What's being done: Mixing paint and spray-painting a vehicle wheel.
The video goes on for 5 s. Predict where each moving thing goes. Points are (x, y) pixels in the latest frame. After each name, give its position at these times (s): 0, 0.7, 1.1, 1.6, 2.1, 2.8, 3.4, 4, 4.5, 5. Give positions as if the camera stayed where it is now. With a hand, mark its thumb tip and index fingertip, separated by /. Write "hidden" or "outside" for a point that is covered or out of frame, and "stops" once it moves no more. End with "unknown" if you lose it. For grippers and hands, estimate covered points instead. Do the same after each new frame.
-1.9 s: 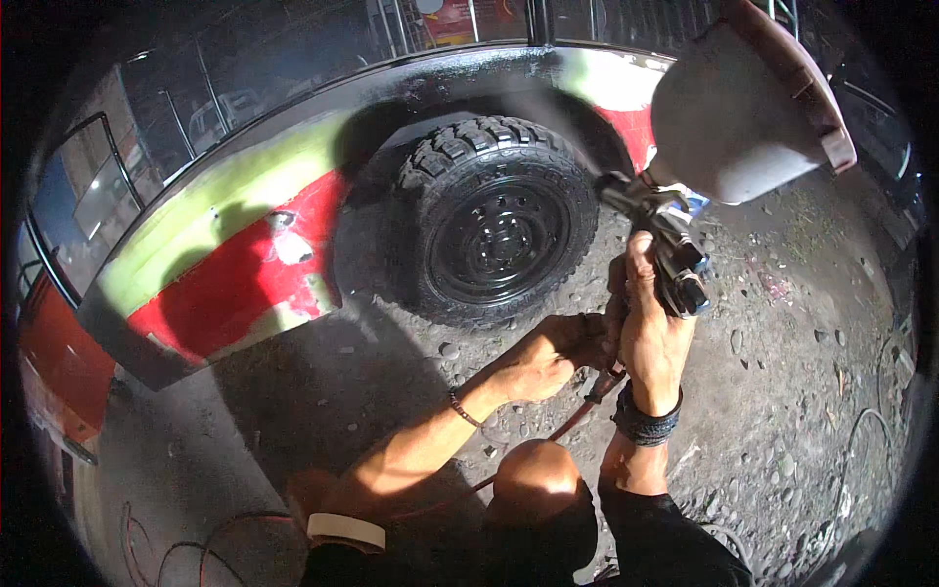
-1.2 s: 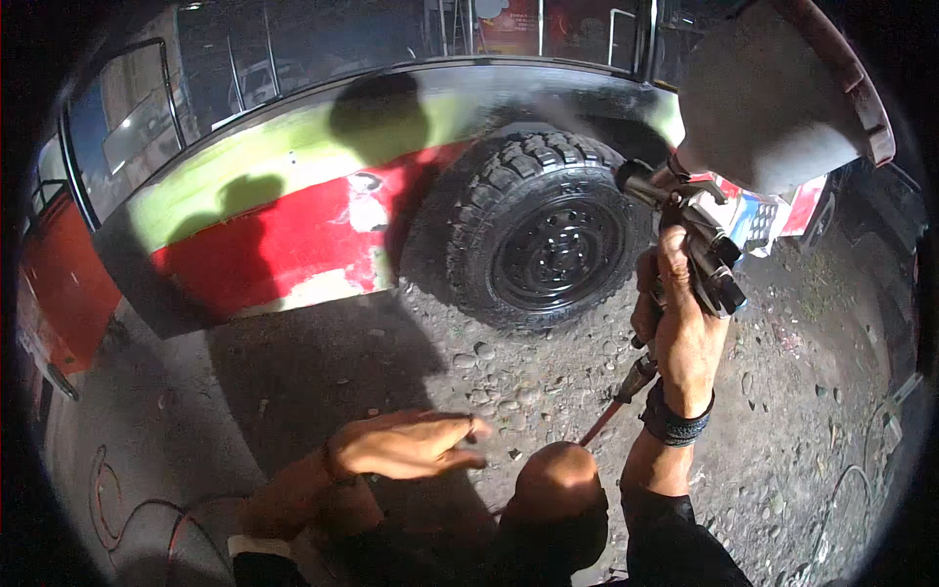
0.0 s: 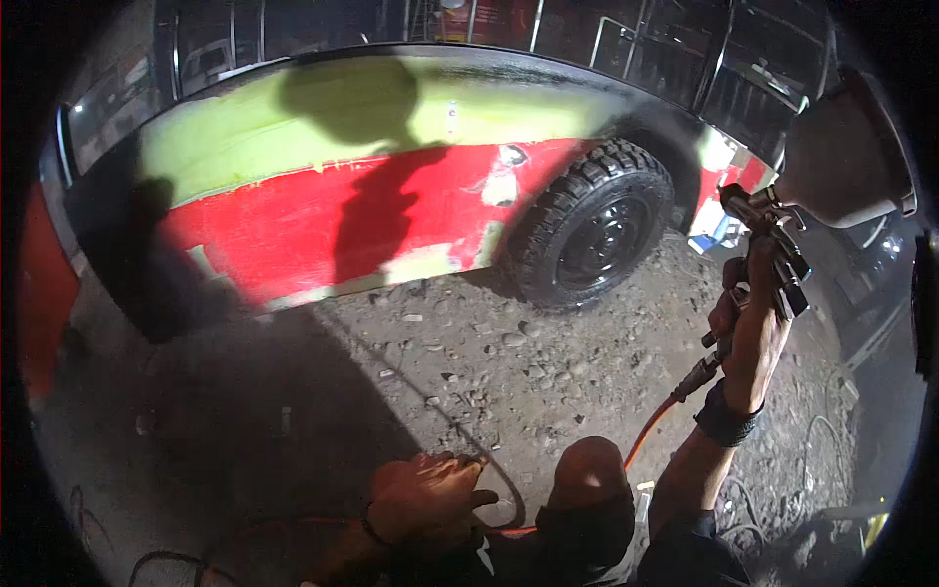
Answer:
paint spray gun with plastic cup: (772, 213) (655, 165) (756, 217) (728, 260) (719, 267) (714, 276) (725, 273) (708, 281) (690, 281) (736, 286)
left hand: (491, 501)/(484, 464) (494, 471)/(470, 449) (499, 468)/(467, 454) (504, 467)/(490, 447) (505, 464)/(475, 444) stops
right hand: (761, 245)/(742, 263) (648, 214)/(616, 218) (755, 236)/(724, 260) (724, 295)/(698, 306) (717, 302)/(686, 316) (707, 314)/(681, 324) (716, 306)/(695, 318) (705, 315)/(679, 325) (691, 312)/(665, 324) (723, 318)/(700, 332)

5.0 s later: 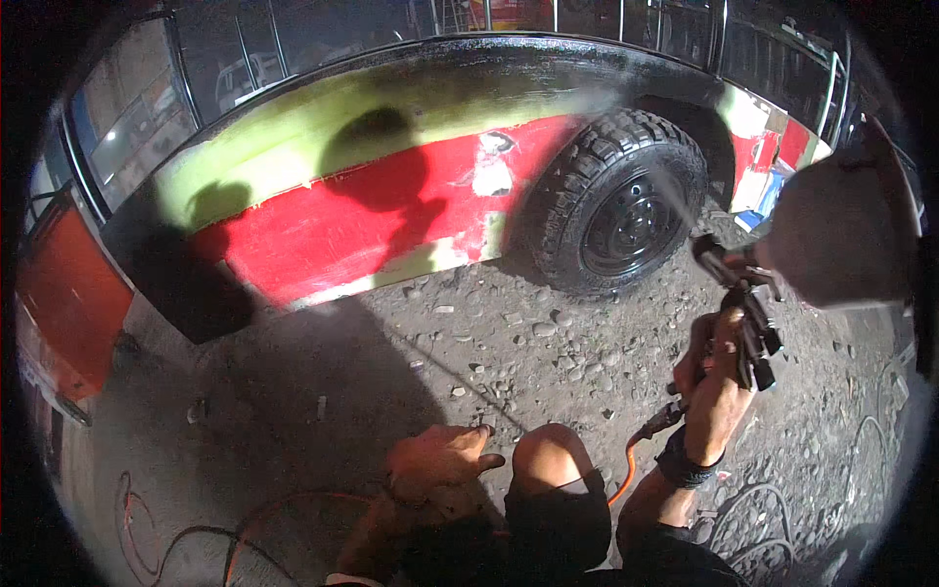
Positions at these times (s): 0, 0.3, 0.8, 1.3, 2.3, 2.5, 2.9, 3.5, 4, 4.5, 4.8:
paint spray gun with plastic cup: (748, 273) (625, 290) (734, 274) (674, 289) (715, 273) (655, 279) (694, 281) (672, 264) (695, 253) (743, 244) (648, 246)
right hand: (730, 314)/(705, 331) (612, 339)/(605, 323) (721, 310)/(698, 331) (661, 332)/(646, 337) (693, 311)/(670, 332) (641, 323)/(630, 319) (683, 319)/(666, 334) (661, 312)/(644, 318) (680, 295)/(664, 298) (728, 285)/(696, 306) (637, 292)/(616, 297)

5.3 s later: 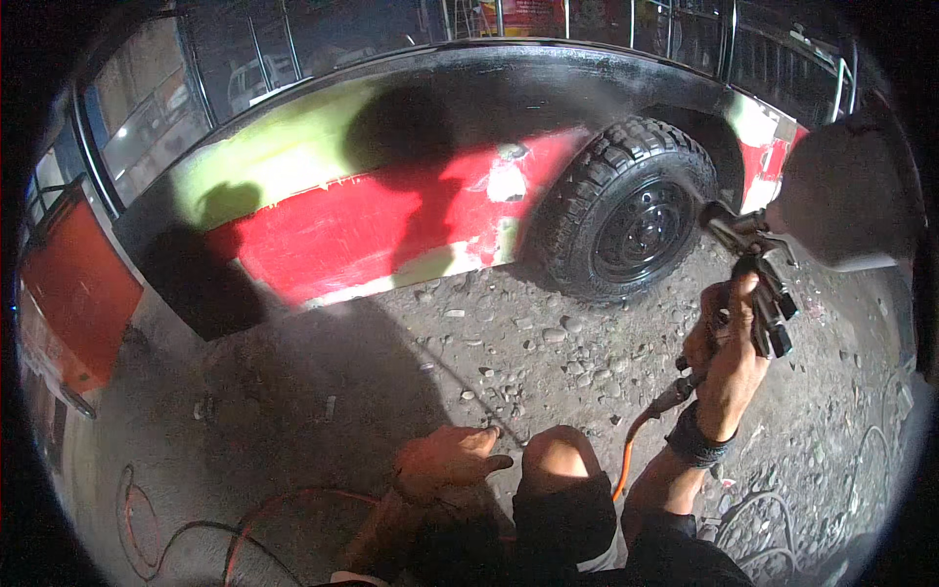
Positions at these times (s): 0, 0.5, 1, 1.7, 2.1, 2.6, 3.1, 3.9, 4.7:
paint spray gun with plastic cup: (757, 241) (694, 218) (696, 200) (766, 263) (682, 322) (668, 324) (760, 267) (618, 317) (507, 355)
left hand: (515, 462)/(489, 431) (512, 463)/(491, 437) (508, 463)/(493, 437) (510, 462)/(487, 435) (504, 468)/(483, 439) (504, 463)/(482, 440) (505, 465)/(486, 434) (517, 463)/(505, 424) (492, 400)/(505, 375)
right hand: (746, 279)/(718, 297) (678, 269)/(652, 281) (683, 243)/(663, 249) (754, 290)/(731, 308) (668, 352)/(663, 346) (652, 352)/(647, 343) (754, 298)/(724, 313) (610, 341)/(600, 329) (518, 387)/(527, 395)

